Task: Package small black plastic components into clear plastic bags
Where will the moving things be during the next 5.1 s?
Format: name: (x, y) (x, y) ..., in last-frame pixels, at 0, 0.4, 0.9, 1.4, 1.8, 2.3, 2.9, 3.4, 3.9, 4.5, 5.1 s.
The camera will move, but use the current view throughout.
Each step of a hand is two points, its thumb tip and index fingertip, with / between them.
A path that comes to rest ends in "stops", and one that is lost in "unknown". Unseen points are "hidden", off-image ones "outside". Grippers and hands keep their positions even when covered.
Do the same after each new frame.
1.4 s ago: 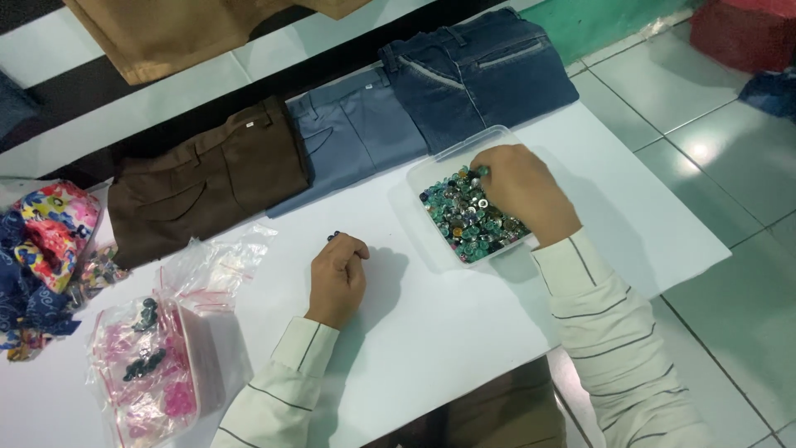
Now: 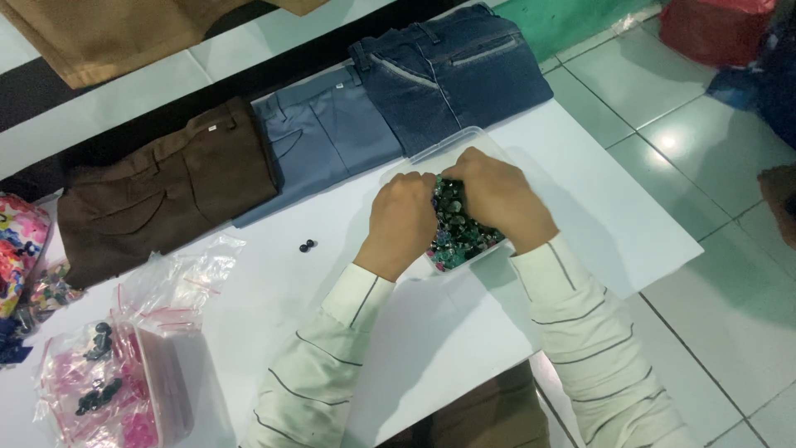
small black button: hidden hidden (443, 168) (448, 187) (440, 173) (422, 160) (323, 238) (306, 257) (305, 258) stops
small black button: hidden hidden hidden hidden (446, 170) (430, 159) (333, 232) (317, 254) (312, 256) stops
left hand: (415, 200)/(426, 187) (423, 200)/(431, 178) (442, 176)/(443, 165) (442, 196)/(444, 188) (437, 183)/(440, 172) (417, 170)/(422, 156) (320, 251)/(316, 244) (298, 270)/(300, 262) (299, 272)/(299, 260) (311, 282)/(305, 311) (394, 250)/(412, 226)
right hand: (475, 194)/(449, 181) (456, 170)/(448, 172) (460, 161)/(456, 186) (484, 194)/(476, 196) (455, 175)/(442, 168) (430, 168)/(422, 162) (331, 244)/(316, 240) (315, 265)/(311, 256) (307, 267)/(305, 256) (335, 294)/(330, 284) (433, 237)/(451, 256)

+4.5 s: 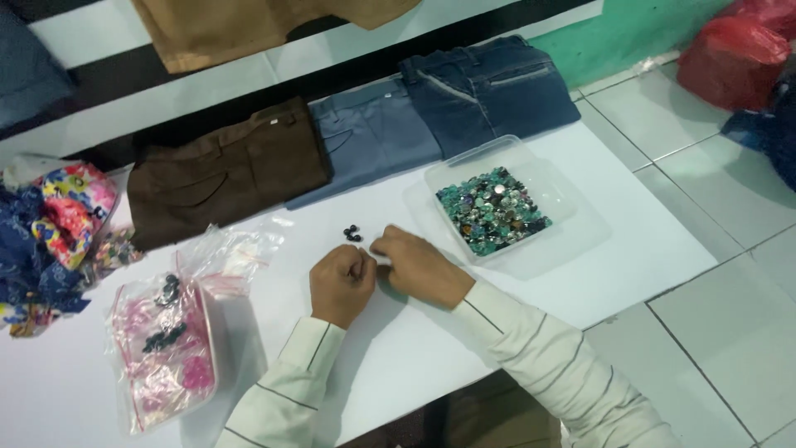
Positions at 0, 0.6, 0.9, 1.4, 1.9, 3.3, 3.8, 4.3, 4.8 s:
small black button: hidden hidden hidden hidden hidden (486, 166) (466, 174) stops
left hand: (361, 256)/(355, 280) (447, 223)/(463, 206) (444, 199)/(463, 190) (444, 196)/(458, 193) (447, 188)/(455, 181) (452, 181)/(459, 169) (459, 184)/(466, 172) (464, 191)/(467, 183) (461, 187)/(465, 173)
right hand: (382, 267)/(376, 260) (478, 219)/(490, 240) (494, 174)/(494, 175) (491, 180)/(487, 180) (483, 164)/(481, 166) (490, 174)/(481, 160) (475, 178)/(457, 154) (496, 202)/(494, 197) (479, 185)/(472, 178)

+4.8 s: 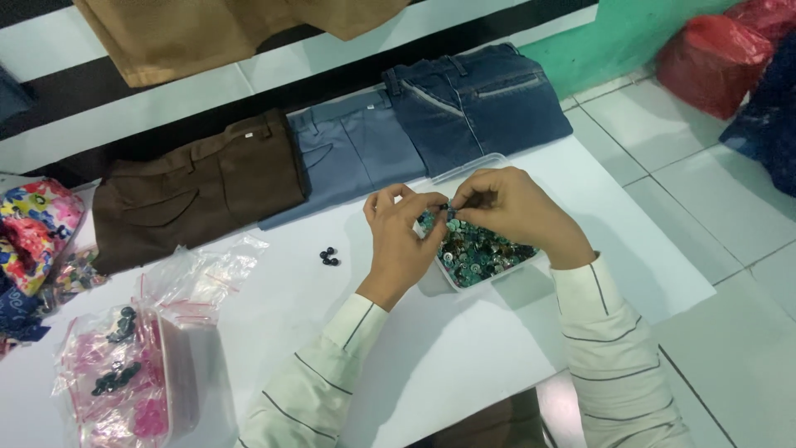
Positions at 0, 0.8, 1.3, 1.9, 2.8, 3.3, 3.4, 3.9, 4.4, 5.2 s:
small black button: (444, 207) (441, 204) (396, 228) (323, 279) (324, 277) (322, 276) (322, 276) (324, 271) stops
small black button: (451, 210) (449, 201) (400, 225) (328, 277) (331, 277) (329, 275) (330, 275) (330, 268) stops
left hand: (441, 217)/(446, 203) (442, 212)/(440, 204) (397, 232)/(395, 227) (324, 287)/(322, 279) (326, 288)/(316, 270) (324, 289)/(316, 264) (321, 288)/(309, 258) (324, 285)/(318, 257) (330, 291)/(337, 265) (471, 235)/(469, 233)
right hand: (461, 216)/(454, 208) (454, 205)/(446, 197) (408, 234)/(400, 222) (336, 278)/(329, 275) (330, 282)/(324, 267) (332, 284)/(326, 260) (330, 283)/(326, 250) (330, 277)/(325, 250) (362, 320)/(355, 288) (524, 241)/(527, 263)

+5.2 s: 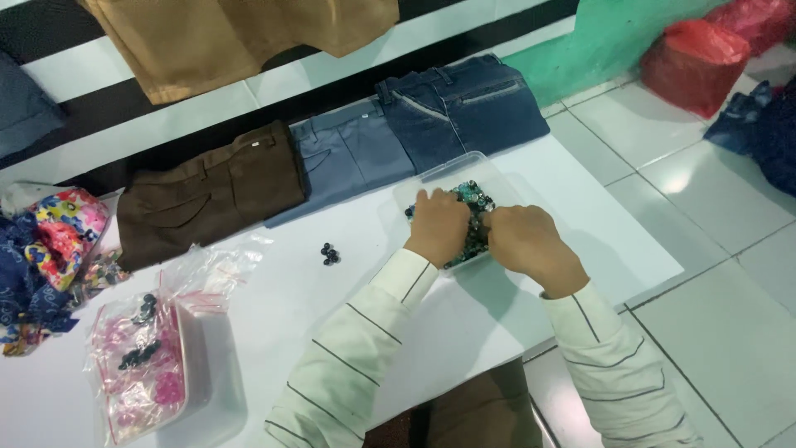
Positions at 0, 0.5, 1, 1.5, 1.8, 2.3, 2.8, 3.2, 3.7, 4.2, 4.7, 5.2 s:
left hand: (455, 225)/(454, 223) (421, 201)/(439, 189) (398, 200)/(412, 183) (399, 198)/(413, 183) (400, 199)/(411, 183) (405, 200)/(413, 185) (411, 199)/(421, 188) (412, 199)/(421, 185) (411, 199)/(420, 187) (428, 191)/(430, 187) (427, 196)/(427, 190) (425, 200)/(429, 191)
right hand: (500, 227)/(504, 247) (477, 225)/(475, 237) (452, 216)/(444, 214) (430, 202)/(422, 194) (459, 198)/(453, 192) (451, 185)/(452, 190) (456, 180)/(445, 177) (473, 182)/(461, 176) (456, 193)/(454, 190) (441, 200)/(429, 189) (458, 207)/(450, 198) (456, 200)/(450, 192)

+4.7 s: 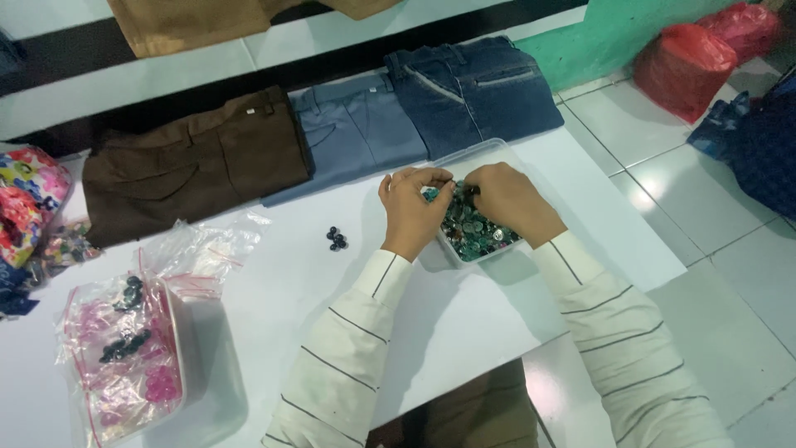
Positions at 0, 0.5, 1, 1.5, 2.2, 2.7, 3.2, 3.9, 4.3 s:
small black button: (453, 182) (450, 182) (451, 180) (415, 200) (330, 258) stops
small black button: hidden (479, 183) (477, 183) (424, 198) (339, 252) stops
left hand: (451, 185)/(450, 178) (447, 189)/(451, 179) (448, 186)/(453, 176) (412, 204)/(419, 193) (333, 268)/(333, 260) (334, 267)/(328, 253) (335, 266)/(329, 250) (333, 271)/(325, 241) (321, 264)/(325, 241)
right hand: (477, 198)/(467, 188) (479, 191)/(471, 181) (478, 187)/(473, 175) (429, 207)/(426, 195) (345, 259)/(351, 250) (347, 259)/(342, 248) (346, 259)/(339, 243) (344, 264)/(334, 236) (354, 235)/(331, 228)

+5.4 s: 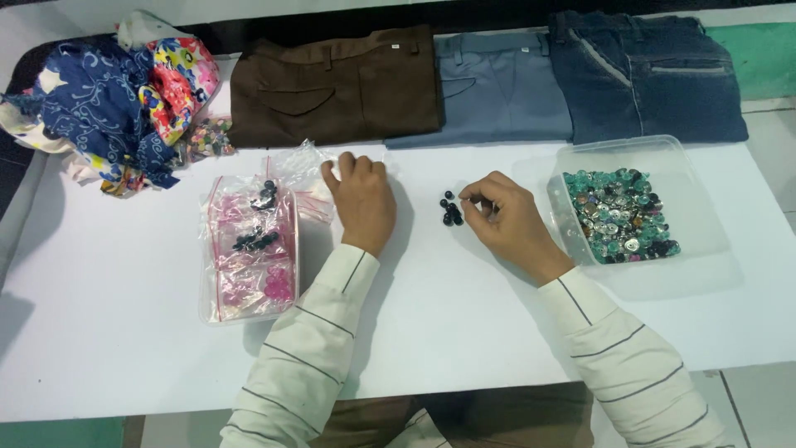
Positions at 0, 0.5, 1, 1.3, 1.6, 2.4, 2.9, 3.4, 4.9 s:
small clear zip bag: (345, 172) (452, 166) (441, 155) (442, 183) (446, 182) (440, 181) (446, 193) (446, 193) (436, 195)
left hand: (379, 180)/(380, 176) (436, 179)/(434, 168) (431, 180)/(433, 181) (442, 195)/(442, 195) (442, 190)/(445, 190) (442, 203)/(440, 206) (435, 200)/(433, 204) (442, 222)/(452, 160) (449, 208)/(436, 168)
right hand: (463, 206)/(462, 201) (472, 159)/(469, 162) (452, 176)/(456, 164) (444, 182)/(439, 183) (448, 175)/(441, 180) (459, 189)/(448, 168) (445, 201)/(435, 174) (458, 191)/(449, 163) (463, 176)/(452, 164)

